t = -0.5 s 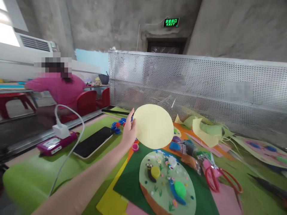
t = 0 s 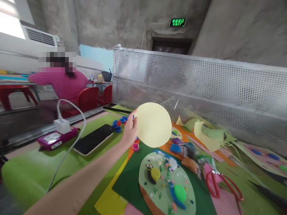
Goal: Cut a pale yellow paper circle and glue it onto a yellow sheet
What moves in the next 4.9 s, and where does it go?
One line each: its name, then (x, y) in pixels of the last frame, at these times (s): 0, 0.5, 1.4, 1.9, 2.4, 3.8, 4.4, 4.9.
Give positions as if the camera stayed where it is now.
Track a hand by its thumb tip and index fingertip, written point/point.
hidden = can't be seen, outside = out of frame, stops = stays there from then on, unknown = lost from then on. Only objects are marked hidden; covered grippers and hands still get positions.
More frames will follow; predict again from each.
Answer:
pale yellow paper circle: (153, 125) (160, 145) (227, 208) (232, 213) outside stops
dark green sheet with snail picture: (165, 184) (165, 184) (165, 184) (165, 184) (174, 189) outside hidden (197, 193)
left hand: (137, 117)/(138, 110) (152, 124)/(153, 115) (148, 147)/(150, 139) (148, 148)/(148, 138) (152, 147)/(151, 133) (166, 138)/(167, 130) (239, 172)/(245, 150) (158, 136)/(156, 128)

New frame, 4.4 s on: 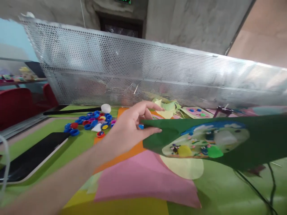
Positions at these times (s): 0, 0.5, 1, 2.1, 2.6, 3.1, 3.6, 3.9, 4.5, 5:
pale yellow paper circle: (185, 166) (185, 166) (185, 166) hidden (151, 149) (155, 153) (158, 146) (156, 134) (153, 149) (157, 154)
dark green sheet with snail picture: hidden (140, 154) (121, 151) (115, 155) stops
pink paper sheet: (146, 178) (146, 178) (146, 178) (134, 146) (129, 140) (125, 136) (122, 134) (121, 126) (130, 132) (145, 151)
left hand: (159, 127)/(161, 112) (116, 125)/(115, 118) (136, 150)/(139, 143) (130, 110)/(130, 112) unknown

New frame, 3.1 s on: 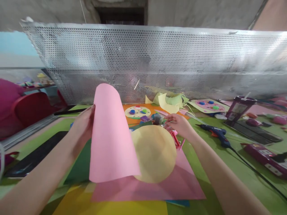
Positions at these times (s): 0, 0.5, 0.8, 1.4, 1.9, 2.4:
pale yellow paper circle: (153, 153) (157, 146) (156, 132) (151, 149) (152, 157) (152, 157)
pink paper sheet: (116, 137) (115, 133) (115, 125) (124, 131) (135, 155) (185, 108)
right hand: (163, 120)/(162, 119) (164, 122)/(163, 121) (169, 119)/(168, 118) (153, 125)/(151, 126) (160, 130)/(145, 127) (190, 103)/(189, 104)

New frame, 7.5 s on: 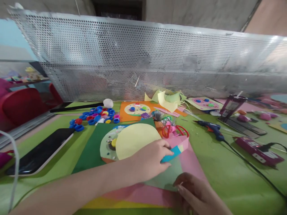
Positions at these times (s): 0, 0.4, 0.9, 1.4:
light green paper sheet: (168, 176) (164, 171) (165, 142) (192, 171)
left hand: (169, 166)/(176, 161) (161, 160)/(174, 150) unknown
right hand: (176, 182)/(175, 185) (182, 184)/(170, 180) (212, 113)/(210, 107) (202, 130)/(197, 132)

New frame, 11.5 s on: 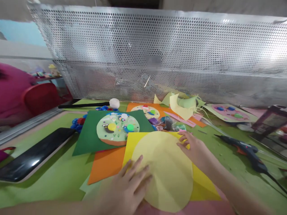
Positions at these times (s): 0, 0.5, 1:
pale yellow paper circle: (163, 170) (164, 173) (166, 186)
bright yellow sheet: (168, 167) (169, 171) (170, 187)
left hand: (145, 192)/(153, 178) (147, 204)/(152, 182) (142, 207)/(152, 201)
right hand: (179, 143)/(177, 137) (184, 145)/(185, 137) (183, 162)/(180, 149)

